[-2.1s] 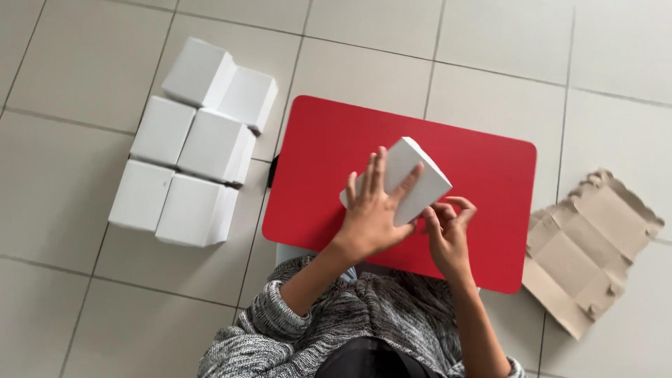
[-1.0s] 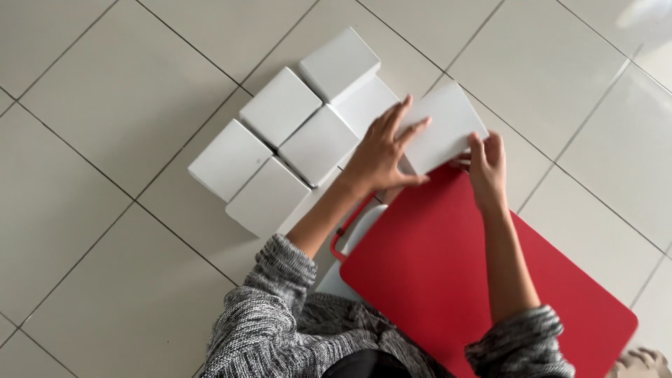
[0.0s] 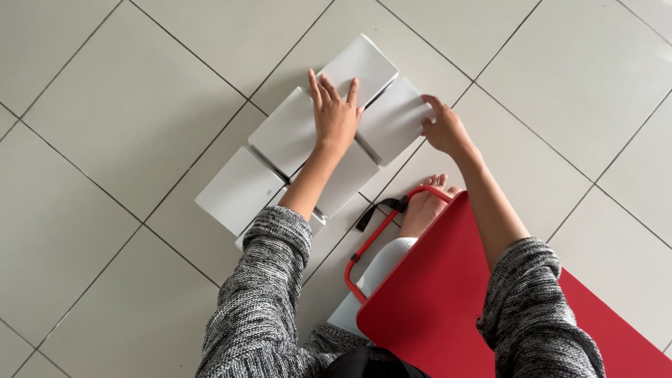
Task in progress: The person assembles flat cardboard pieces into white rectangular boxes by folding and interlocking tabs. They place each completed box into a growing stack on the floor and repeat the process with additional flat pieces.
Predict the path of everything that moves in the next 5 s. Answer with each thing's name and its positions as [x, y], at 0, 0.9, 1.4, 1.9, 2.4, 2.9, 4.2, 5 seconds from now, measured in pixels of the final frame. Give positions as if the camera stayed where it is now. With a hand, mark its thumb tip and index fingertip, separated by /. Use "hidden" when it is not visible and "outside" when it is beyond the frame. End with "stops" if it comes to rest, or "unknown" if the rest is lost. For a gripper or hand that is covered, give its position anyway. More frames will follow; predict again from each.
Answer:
white folded box: [396, 119] [110, 109] stops
white and brown cardboard box blank: [547, 218] [547, 218] [547, 218] [538, 176] [547, 174] outside [267, 180] [274, 226]
left hand: [364, 109]/[357, 81] [472, 256]/[492, 232] [445, 205]/[462, 199] [460, 211]/[464, 210] [450, 231]/[451, 229] [503, 206]/[522, 187] [278, 245]/[264, 206] [260, 234]/[250, 218]
right hand: [426, 119]/[424, 96] [485, 250]/[504, 232] [497, 208]/[506, 193] [478, 245]/[483, 221] [516, 230]/[510, 220] outside [344, 218]/[359, 182] [365, 215]/[387, 190]

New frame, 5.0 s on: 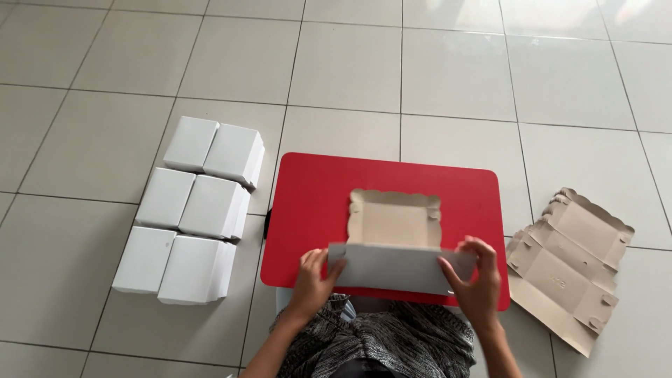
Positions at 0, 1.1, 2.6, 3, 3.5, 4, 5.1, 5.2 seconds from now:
white and brown cardboard box blank: [397, 244] [396, 246] [401, 243] [405, 241] [420, 236] [410, 239] [387, 232] [387, 231]
left hand: [345, 266]/[335, 253] [368, 245]/[356, 217] [393, 234]/[389, 204] [392, 235]/[389, 206] [420, 241]/[413, 230] [443, 263]/[443, 251] [429, 278]/[426, 272] [428, 278]/[426, 273]
right hand: [440, 263]/[464, 242] [378, 213]/[390, 198] [398, 233]/[404, 208] [431, 227]/[441, 206] [465, 218]/[461, 211] [451, 272]/[438, 262] [434, 272]/[439, 280] [435, 272]/[440, 282]

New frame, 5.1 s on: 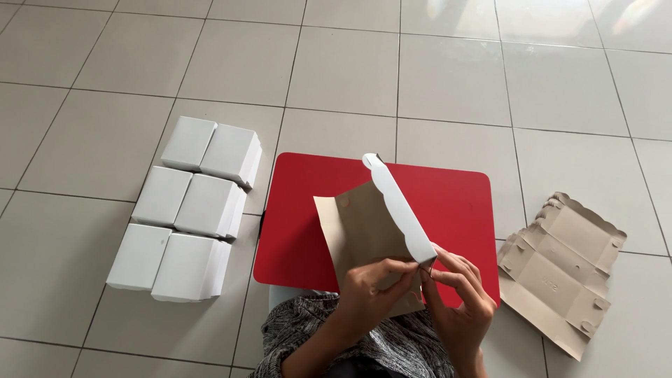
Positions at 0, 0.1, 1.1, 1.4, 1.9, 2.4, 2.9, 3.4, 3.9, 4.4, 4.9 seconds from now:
white and brown cardboard box blank: [378, 231] [378, 231] [373, 230] [373, 230] [367, 227] [372, 228] [419, 232] [381, 237] [368, 238] [362, 230] [376, 227]
left hand: [417, 276]/[415, 270] [417, 276]/[414, 271] [413, 276]/[408, 275] [408, 274]/[405, 272] [403, 269]/[395, 256] [411, 266]/[412, 263] [390, 263]/[394, 271] [317, 236]/[335, 228] [394, 271]/[409, 256] [402, 284]/[393, 267] [405, 285]/[396, 259]
right hand: [423, 271]/[428, 279] [424, 271]/[429, 281] [417, 274]/[422, 282] [413, 272]/[416, 279] [415, 271]/[416, 269] [412, 268]/[421, 268] [503, 239]/[518, 207] [446, 254]/[444, 251] [407, 279]/[409, 277] [410, 271]/[410, 273] [413, 262]/[409, 261]

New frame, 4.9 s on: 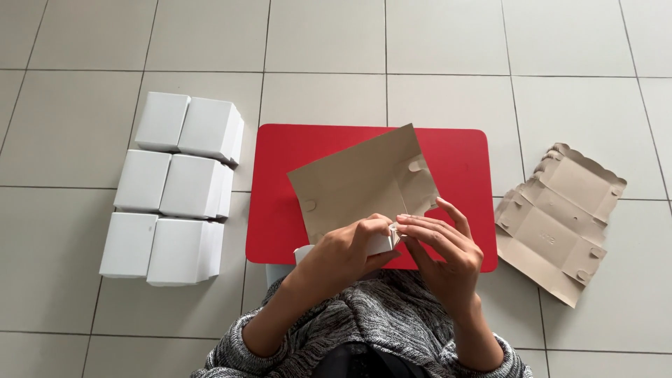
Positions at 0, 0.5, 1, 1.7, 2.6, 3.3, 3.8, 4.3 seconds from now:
white and brown cardboard box blank: [362, 197] [372, 201] [368, 207] [372, 173] [365, 172] [357, 189] [356, 182] [363, 190]
left hand: [396, 255]/[385, 230] [398, 251]/[390, 240] [400, 263]/[405, 249] [337, 250]/[357, 225] [371, 222]/[384, 200] [384, 221]/[377, 236] [376, 225]/[376, 232] [387, 230]/[388, 235]
right hand: [403, 232]/[398, 232] [409, 240]/[395, 228] [409, 249]/[404, 243] [366, 246]/[365, 243] [463, 156]/[467, 143] [384, 240]/[397, 213] [407, 238]/[406, 235] [399, 238]/[403, 246]

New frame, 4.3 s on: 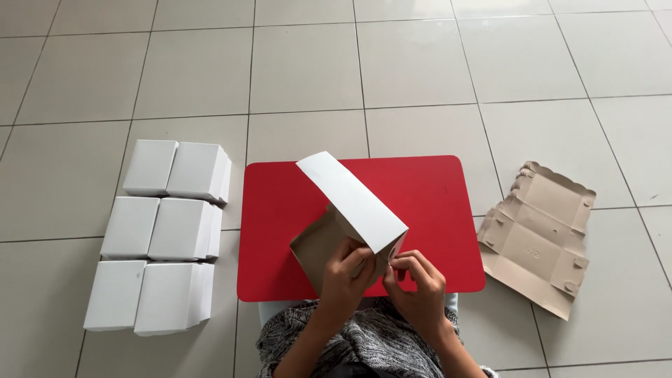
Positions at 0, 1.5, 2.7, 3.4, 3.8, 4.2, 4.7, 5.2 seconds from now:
white and brown cardboard box blank: [350, 218] [342, 227] [339, 227] [343, 236] [341, 225] [348, 224] [353, 235] [357, 214]
left hand: [376, 256]/[377, 261] [382, 266]/[377, 251] [374, 276]/[381, 261] [381, 249]/[377, 237] [375, 245]/[376, 234] [375, 248]/[375, 231] [372, 259]/[370, 241] [370, 257]/[373, 254]
right hand: [388, 263]/[392, 270] [389, 257]/[391, 263] [377, 277]/[406, 237] [383, 245]/[389, 244] [380, 235]/[389, 241] [378, 239]/[386, 246] [370, 260]/[396, 240] [464, 253]/[402, 218]

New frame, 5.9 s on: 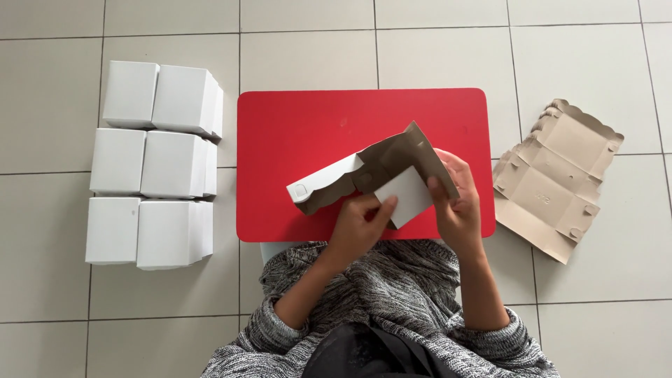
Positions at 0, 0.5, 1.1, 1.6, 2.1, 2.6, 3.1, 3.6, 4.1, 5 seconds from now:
left hand: [397, 204]/[395, 224] [349, 141]/[381, 151] [364, 161]/[373, 170] [375, 177]/[365, 171] [386, 190]/[378, 186] [390, 184]/[384, 187] [390, 180]/[384, 184] [393, 178]/[388, 186] [394, 207]/[389, 197] [408, 222]/[402, 190]
right hand: [433, 182]/[437, 155] [427, 181]/[422, 161] [437, 170]/[425, 160] [379, 236]/[398, 162] [393, 186]/[399, 174] [399, 185]/[398, 176] [401, 184]/[400, 177] [399, 183]/[387, 168] [399, 184]/[400, 176] [392, 190]/[391, 172]

